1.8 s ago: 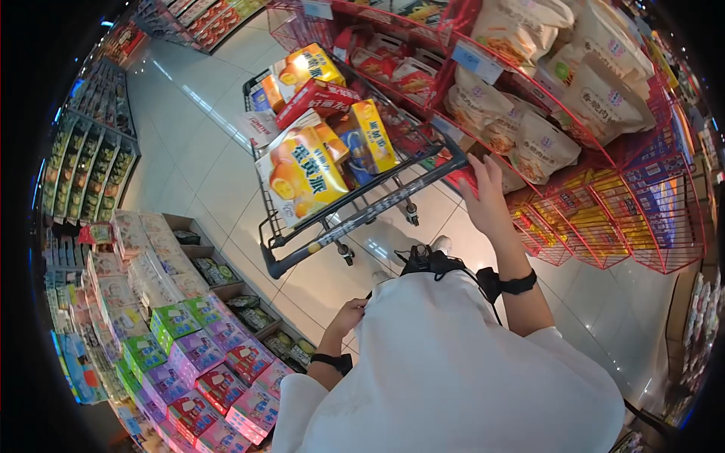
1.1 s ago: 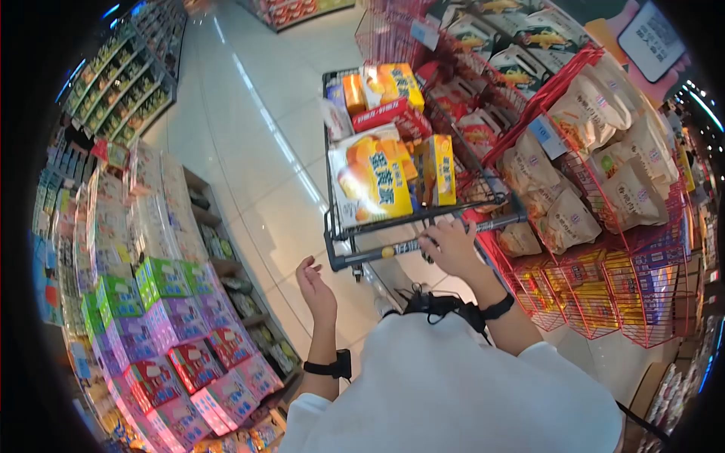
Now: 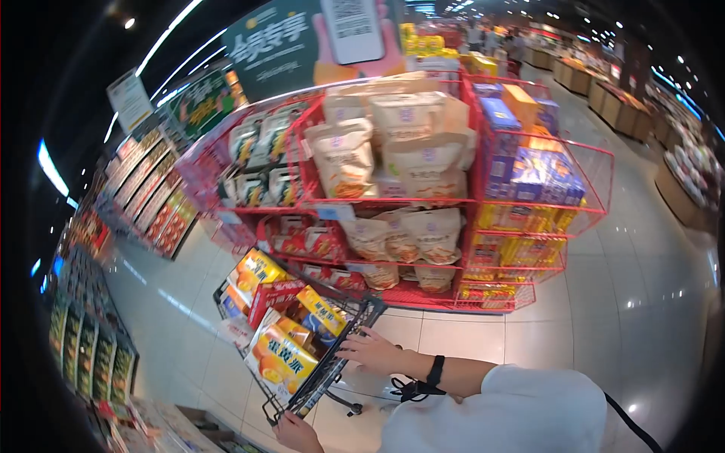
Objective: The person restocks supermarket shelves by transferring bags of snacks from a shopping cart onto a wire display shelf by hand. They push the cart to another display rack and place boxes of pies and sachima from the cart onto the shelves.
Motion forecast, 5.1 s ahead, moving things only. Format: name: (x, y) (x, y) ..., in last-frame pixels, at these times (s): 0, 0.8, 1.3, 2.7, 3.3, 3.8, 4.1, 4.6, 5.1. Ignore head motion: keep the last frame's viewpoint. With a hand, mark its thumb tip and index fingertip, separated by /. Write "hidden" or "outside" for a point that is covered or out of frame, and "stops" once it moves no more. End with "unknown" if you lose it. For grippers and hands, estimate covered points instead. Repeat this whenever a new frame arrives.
black wire shopping cart: (297, 337) (365, 359) (441, 394) (643, 360) (669, 319) (670, 299) (664, 277) (658, 244) (643, 226)
left hand: (291, 414)/(289, 420) (370, 436)/(363, 441) outside (644, 404)/(638, 408) (680, 341)/(678, 342) (687, 296)/(683, 288) (684, 277)/(683, 267) (661, 263)/(654, 264) (654, 231)/(647, 234)
right hand: (361, 369)/(338, 354) (433, 375)/(416, 364) (504, 394)/(491, 386) (656, 332)/(653, 332) (663, 283)/(661, 271) (674, 279)/(669, 266) (669, 247)/(664, 239) (660, 209)/(657, 208) (645, 185)/(642, 185)

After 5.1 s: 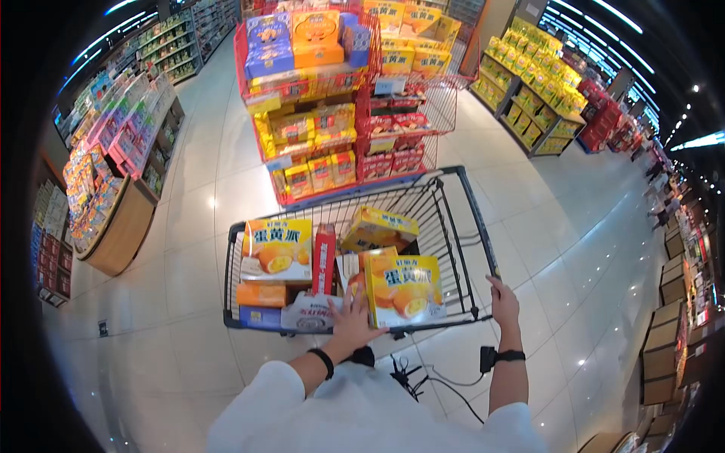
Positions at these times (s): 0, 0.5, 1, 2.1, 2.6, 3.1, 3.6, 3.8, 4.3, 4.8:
black wire shopping cart: (357, 260) (403, 228) (443, 191) (453, 180) (453, 176) (443, 178) (419, 197) (407, 203) (400, 201) (397, 198)
left hand: (385, 330)/(365, 299) (442, 284)/(420, 261) (477, 222)/(456, 200) (498, 196)/(478, 188) (498, 190)/(478, 182) (491, 191)/(469, 185) (466, 211)/(453, 197) (449, 220)/(444, 211) (395, 248)/(377, 237) (396, 253)/(381, 239)
right hand: (494, 289)/(490, 279) (526, 250)/(522, 242) (546, 208)/(543, 201) (549, 195)/(549, 179) (541, 178)/(543, 169) (533, 178)/(535, 166) (522, 183)/(525, 175) (516, 181)/(521, 177) (508, 172)/(516, 165) (390, 169)/(383, 160)

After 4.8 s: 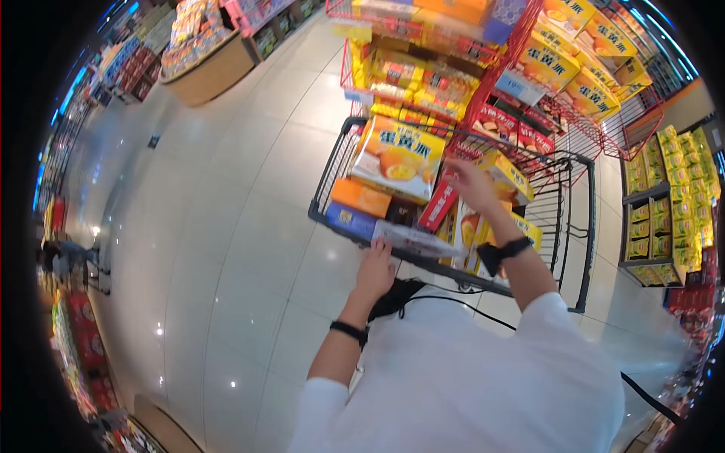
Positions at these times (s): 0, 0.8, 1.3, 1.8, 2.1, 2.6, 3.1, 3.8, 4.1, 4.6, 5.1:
black wire shopping cart: (451, 210) (441, 187) (437, 194) (442, 184) (445, 178) (442, 190) (451, 186) stops
yellow custard pie box: (398, 157) (370, 139) (486, 160) (581, 250) (578, 245) (637, 155) (618, 57) (575, 19) stops
yellow custard pie box: (512, 240) (512, 240) (512, 240) (512, 240) (512, 240) (512, 240) (512, 240) (512, 240) (467, 221) (465, 214) (482, 207)
left hand: (390, 268)/(388, 243) (363, 247)/(371, 225) (363, 235)/(364, 222) (479, 251)/(479, 239) (470, 253)/(477, 238) (473, 248)/(475, 232) (551, 207)/(545, 194) (534, 158)/(519, 146) (454, 197)/(427, 197) (454, 216)/(419, 233) (448, 217)/(421, 225)
right hand: (447, 179)/(448, 163) (379, 143)/(402, 139) (504, 189)/(526, 180) (590, 275)/(589, 263) (592, 264)/(586, 251) (650, 174)/(648, 156) (636, 70)/(641, 65) (590, 34)/(607, 33) (588, 35)/(604, 33) (584, 37)/(601, 31) (515, 177)/(490, 166)

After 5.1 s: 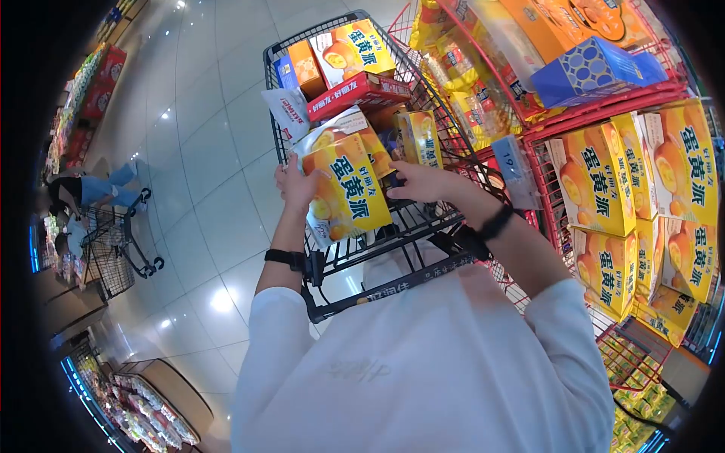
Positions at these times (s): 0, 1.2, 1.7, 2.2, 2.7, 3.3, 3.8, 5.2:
yellow custard pie box: (344, 190) (548, 138) (678, 214) (663, 186) (674, 188) (676, 173) (674, 161) (686, 162)
left hand: (317, 172)/(295, 157) (389, 125)/(382, 96) (617, 179)/(624, 139) (612, 176)/(629, 141) (630, 185)/(648, 149) (625, 188)/(644, 165) (628, 187)/(645, 146) (543, 153)/(551, 143)
right hand: (388, 194)/(388, 165) (611, 199)/(643, 151) (707, 266)/(719, 258) (689, 224)/(705, 232) (693, 234)/(714, 245) (691, 209)/(719, 237) (678, 207)/(705, 231) (593, 231)/(620, 204)

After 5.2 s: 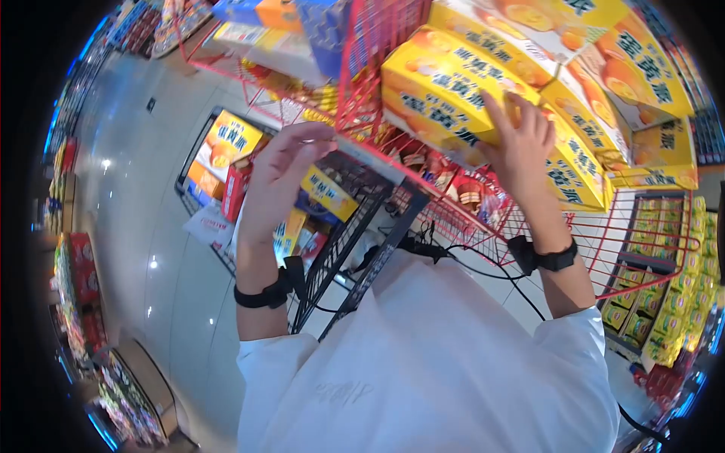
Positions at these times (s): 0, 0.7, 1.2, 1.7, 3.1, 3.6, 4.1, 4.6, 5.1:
yellow custard pie box: (281, 234) (271, 233) (282, 226) (276, 218) (702, 176) (658, 121) (642, 90) (637, 79) (634, 85)
left hand: (313, 146)/(324, 126) (262, 244)/(242, 263) (274, 249)/(267, 259) (265, 238)/(261, 233) (564, 143)/(568, 94) (564, 119)/(576, 90) (547, 118)/(559, 92) (515, 97)/(524, 75) (249, 183)/(250, 170)
right hand: (489, 146)/(485, 95) (357, 164)/(345, 139) (341, 195)/(322, 170) (333, 223)/(320, 200) unknown

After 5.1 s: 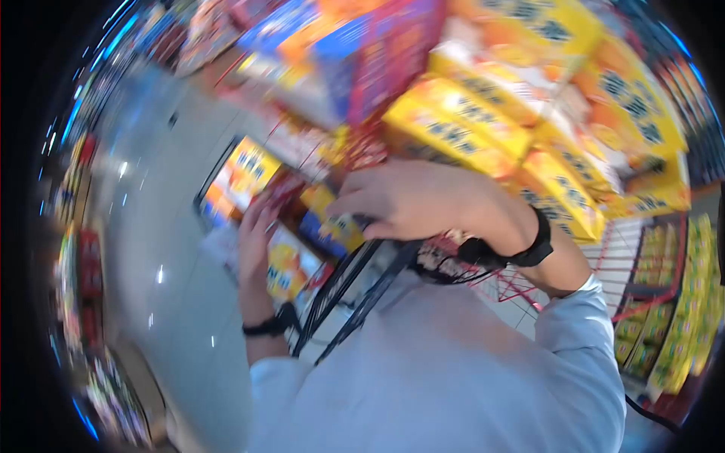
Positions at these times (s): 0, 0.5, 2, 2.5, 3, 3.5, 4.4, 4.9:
yellow custard pie box: (331, 215) (317, 217) (480, 135) (582, 233) (551, 217) (537, 219) (475, 231) (475, 231)
yellow custard pie box: (289, 266) (283, 259) (368, 296) (368, 296) (368, 296) (368, 296) (292, 263) (304, 262)
left hand: (266, 208)/(268, 197) (273, 266)/(274, 262) (398, 179)/(374, 129) (550, 239)/(560, 157) (517, 210)/(546, 188) (317, 162)/(322, 142) (289, 278)/(282, 291) (294, 271)/(294, 269)
right hand: (375, 231)/(342, 211) (308, 247)/(305, 226) (490, 231)/(508, 189) (607, 279)/(650, 255) (567, 256)/(606, 237) (567, 263)/(599, 233) (298, 246)/(299, 232) (310, 259)/(314, 247)

